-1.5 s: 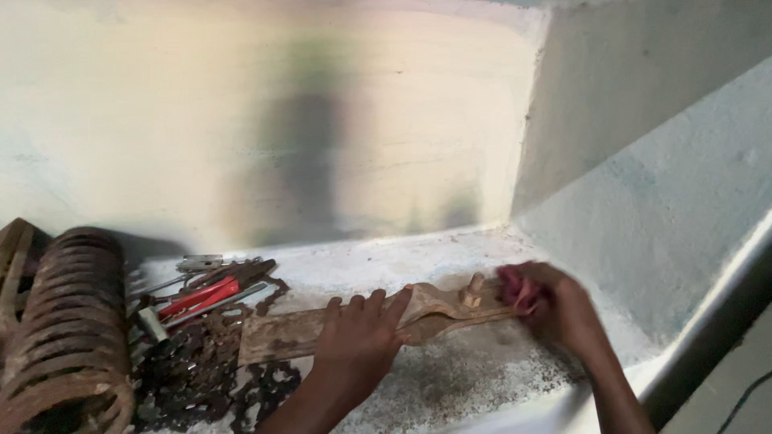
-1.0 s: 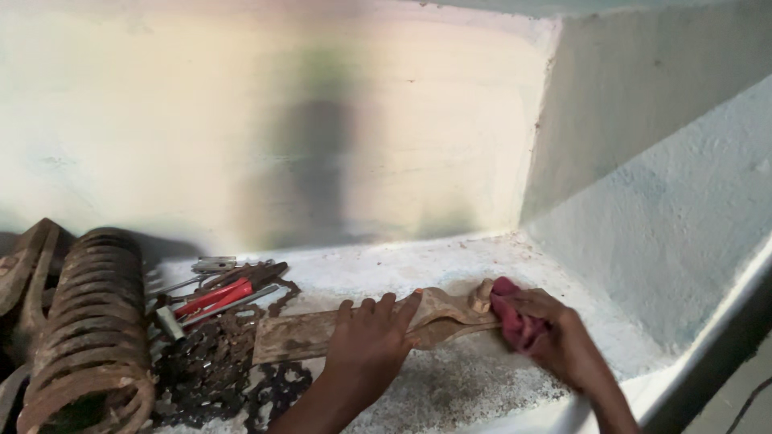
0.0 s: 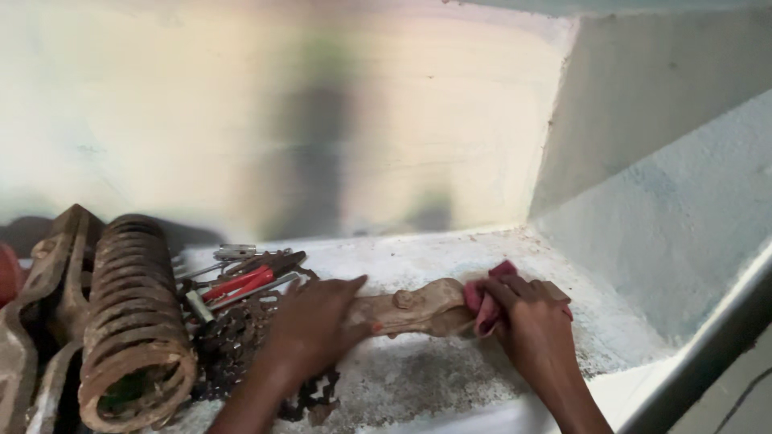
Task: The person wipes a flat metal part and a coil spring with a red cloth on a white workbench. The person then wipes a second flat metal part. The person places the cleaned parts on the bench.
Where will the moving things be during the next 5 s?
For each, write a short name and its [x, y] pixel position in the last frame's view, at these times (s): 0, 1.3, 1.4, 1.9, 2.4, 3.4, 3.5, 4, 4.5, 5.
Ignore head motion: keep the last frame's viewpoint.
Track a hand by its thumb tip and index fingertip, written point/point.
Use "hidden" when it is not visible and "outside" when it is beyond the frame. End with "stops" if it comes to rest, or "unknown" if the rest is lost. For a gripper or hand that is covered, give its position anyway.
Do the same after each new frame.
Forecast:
red cloth: [489, 300] [363, 319] [396, 313] [393, 333] [313, 328] [483, 276] [463, 274] [480, 301] [486, 303] [535, 300]
flat rusty metal clamp with bolts: [437, 309] [443, 298] [444, 295] [442, 295] [441, 300] [443, 303] [439, 305] [436, 304] [441, 306] [450, 304]
left hand: [375, 329]/[362, 279] [265, 247]/[316, 254] [266, 249]/[316, 260] [278, 251]/[321, 271] [252, 253]/[301, 260] [272, 249]/[313, 269] [299, 253]/[326, 276] [372, 333]/[351, 291] [372, 340]/[353, 300] [371, 336]/[359, 293]
right hand: [493, 324]/[484, 277] [362, 353]/[342, 317] [395, 339]/[382, 303] [396, 361]/[389, 357] [328, 345]/[314, 306] [480, 297]/[472, 283] [473, 282]/[454, 254] [488, 317]/[478, 299] [496, 311]/[480, 297] [537, 318]/[536, 284]

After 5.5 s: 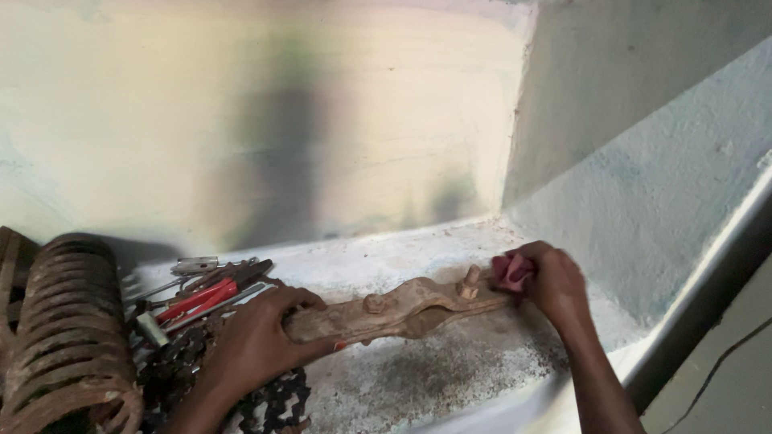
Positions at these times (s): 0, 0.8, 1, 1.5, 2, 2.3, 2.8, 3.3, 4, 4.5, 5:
red cloth: [513, 271] [531, 271] [511, 280] [502, 279] [529, 297] [551, 304] [603, 307] [615, 308] [650, 300] [658, 327] [595, 294]
flat rusty metal clamp with bolts: [417, 306] [417, 304] [419, 304] [423, 304] [433, 313] [446, 304] [494, 278] [513, 269] [515, 264] [513, 269] [491, 282]
left hand: [340, 348]/[319, 305] [343, 345]/[318, 304] [336, 356]/[322, 308] [321, 338]/[321, 303] [373, 346]/[330, 307] [383, 324]/[356, 279] [429, 282]/[420, 243] [450, 257]/[455, 225] [457, 252]/[446, 230] [478, 271]/[469, 227] [449, 269]/[454, 208]
right hand: [522, 269]/[512, 261] [526, 287]/[511, 280] [509, 318]/[494, 264] [507, 314]/[490, 269] [513, 341]/[509, 288] [525, 346]/[536, 292] [563, 331]/[597, 290] [569, 320]/[605, 300] [627, 297]/[647, 289] [637, 315]/[647, 308] [582, 310]/[576, 272]

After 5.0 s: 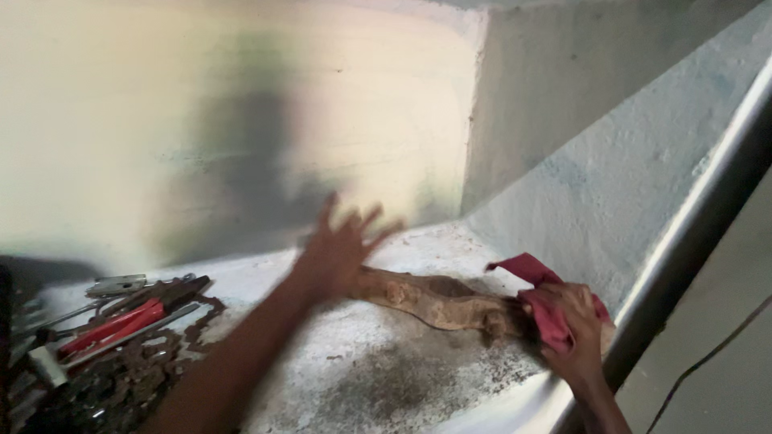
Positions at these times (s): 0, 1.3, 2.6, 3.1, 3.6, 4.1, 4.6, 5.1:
red cloth: [548, 312] [455, 255] [424, 238] [421, 236] [277, 299] [68, 343] outside [83, 368]
flat rusty metal clamp with bolts: [443, 301] [388, 274] [371, 249] [354, 242] [339, 260] stops
rusty coil spring: [4, 344] [4, 344] [4, 344] [4, 344] [4, 344] [4, 344] outside [50, 367]
left hand: [396, 290]/[402, 222] [323, 282]/[322, 272] [312, 255]/[328, 222] [296, 264]/[292, 229] [204, 219]/[179, 180] outside outside outside
right hand: [535, 330]/[528, 289] [461, 262]/[444, 248] [434, 237]/[424, 226] [431, 239]/[413, 214] [292, 299]/[258, 256] [45, 388]/[32, 310] outside [66, 388]/[40, 336]

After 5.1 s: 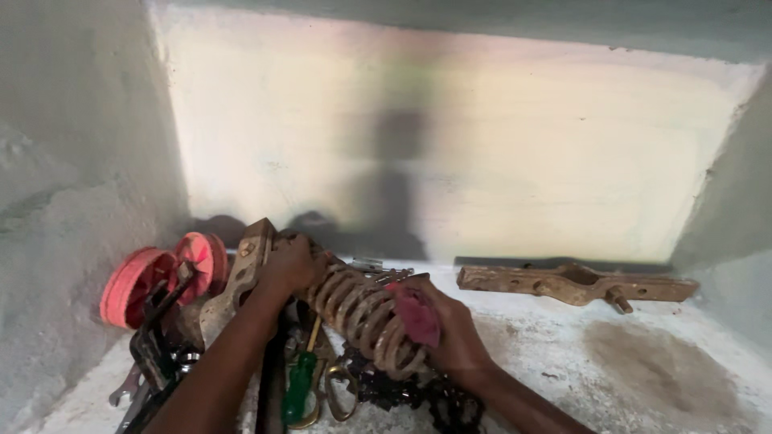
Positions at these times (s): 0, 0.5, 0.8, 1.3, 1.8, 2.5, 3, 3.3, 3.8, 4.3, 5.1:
red cloth: [415, 313] [436, 317] [435, 322] [442, 326] [562, 273] [742, 360] outside [626, 318] [582, 356] [588, 298] [577, 334]
rusty coil spring: [359, 309] [362, 306] [361, 306] [361, 299] [440, 278] [589, 355] [595, 357] [594, 356] [650, 373] [595, 348] [611, 346]
left hand: [327, 254]/[304, 244] [321, 237]/[289, 228] [317, 242]/[301, 235] [322, 230]/[290, 209] [368, 213]/[329, 203] [481, 274]/[448, 264] [490, 297]/[467, 274] [541, 313]/[528, 295] [536, 310]/[528, 301] [540, 310]/[525, 305] [537, 307]/[517, 318]
right hand: [402, 323]/[398, 285] [432, 328]/[426, 288] [425, 336]/[427, 294] [436, 324]/[432, 296] [543, 264]/[535, 248] [722, 362]/[699, 333] outside [620, 324]/[621, 279] [580, 406]/[564, 341] [591, 311]/[590, 272] [579, 373]/[561, 343]

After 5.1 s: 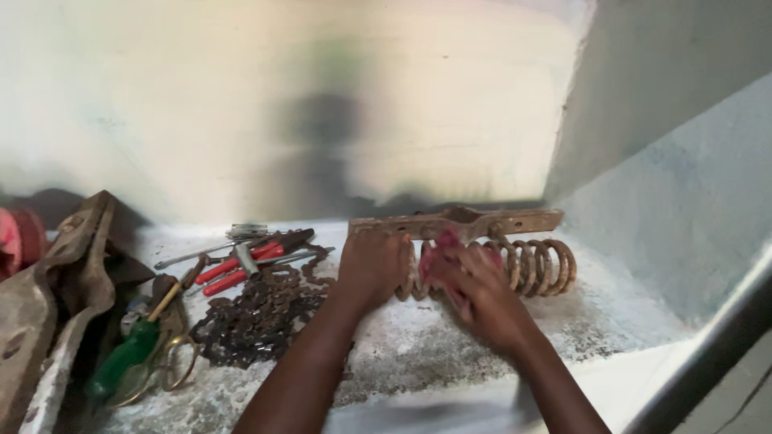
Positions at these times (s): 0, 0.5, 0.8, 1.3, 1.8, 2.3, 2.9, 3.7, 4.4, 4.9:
red cloth: [443, 259] [519, 230] [499, 258] [457, 234] [453, 236] [428, 252] [420, 243] [394, 256] [393, 261] [414, 261]
rusty coil spring: [476, 266] [472, 267] [467, 269] [458, 269] [461, 271] [467, 279] [482, 270] stops
left hand: [408, 240]/[395, 254] [409, 238]/[398, 248] [407, 238]/[396, 248] [407, 240]/[396, 243] [408, 240]/[398, 243] [406, 235]/[394, 237] [369, 209]/[386, 230] [357, 202]/[385, 232] stops
right hand: [446, 294]/[428, 270] [505, 243]/[498, 222] [490, 307]/[474, 282] [445, 246]/[440, 230] [440, 240]/[431, 217] [431, 276]/[418, 257] [417, 267]/[398, 247] [386, 296]/[379, 280] [377, 310]/[371, 296] [408, 286]/[395, 275]

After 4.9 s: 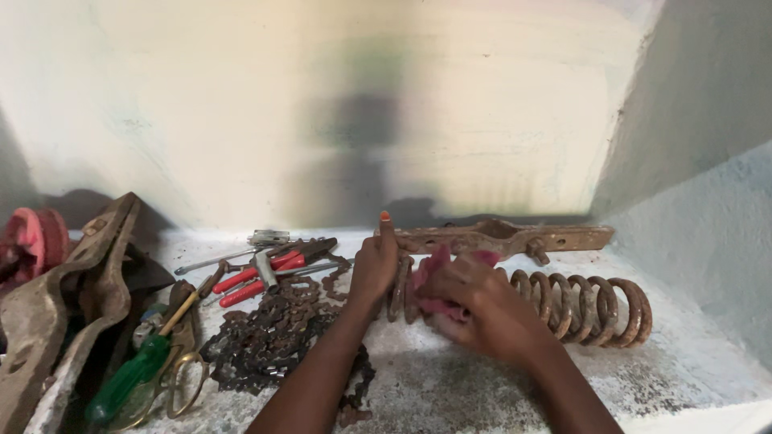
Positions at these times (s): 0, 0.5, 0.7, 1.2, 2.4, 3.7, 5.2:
red cloth: [440, 283] [479, 264] [474, 266] [467, 317] [520, 314] [561, 334] [604, 307]
rusty coil spring: [513, 300] [514, 300] [519, 301] [526, 311] [518, 307] [527, 310] [522, 305]
left hand: [385, 215]/[410, 251] [420, 230]/[413, 236] [456, 250]/[448, 237] [447, 253]/[437, 258] [447, 252]/[436, 256] [446, 253]/[437, 256] [449, 253]/[433, 264]
right hand: [433, 312]/[418, 298] [470, 271]/[466, 239] [467, 271]/[465, 242] [487, 382]/[448, 356] [529, 387]/[514, 366] [557, 383]/[539, 350] [592, 356]/[597, 306]

